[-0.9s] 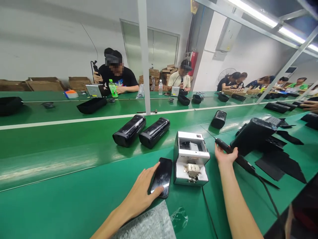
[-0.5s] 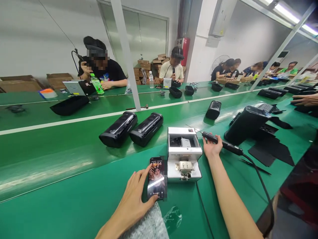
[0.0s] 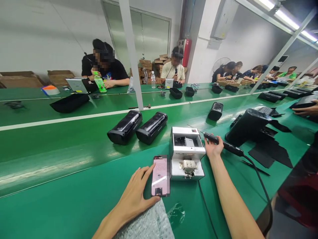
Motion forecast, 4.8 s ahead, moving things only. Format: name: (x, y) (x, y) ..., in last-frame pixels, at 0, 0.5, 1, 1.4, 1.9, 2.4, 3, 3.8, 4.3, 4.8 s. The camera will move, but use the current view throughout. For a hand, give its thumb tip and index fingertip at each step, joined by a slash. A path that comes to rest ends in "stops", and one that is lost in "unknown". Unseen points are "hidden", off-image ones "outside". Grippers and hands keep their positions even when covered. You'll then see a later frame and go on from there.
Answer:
left hand: (154, 195)/(155, 166) (156, 186)/(155, 167) (157, 188)/(157, 170) (157, 186)/(157, 169) (148, 178)/(154, 171) (152, 170)/(156, 165) (167, 149)/(168, 153) (169, 155)/(167, 161) (170, 159)/(168, 163) (170, 159)/(168, 164)

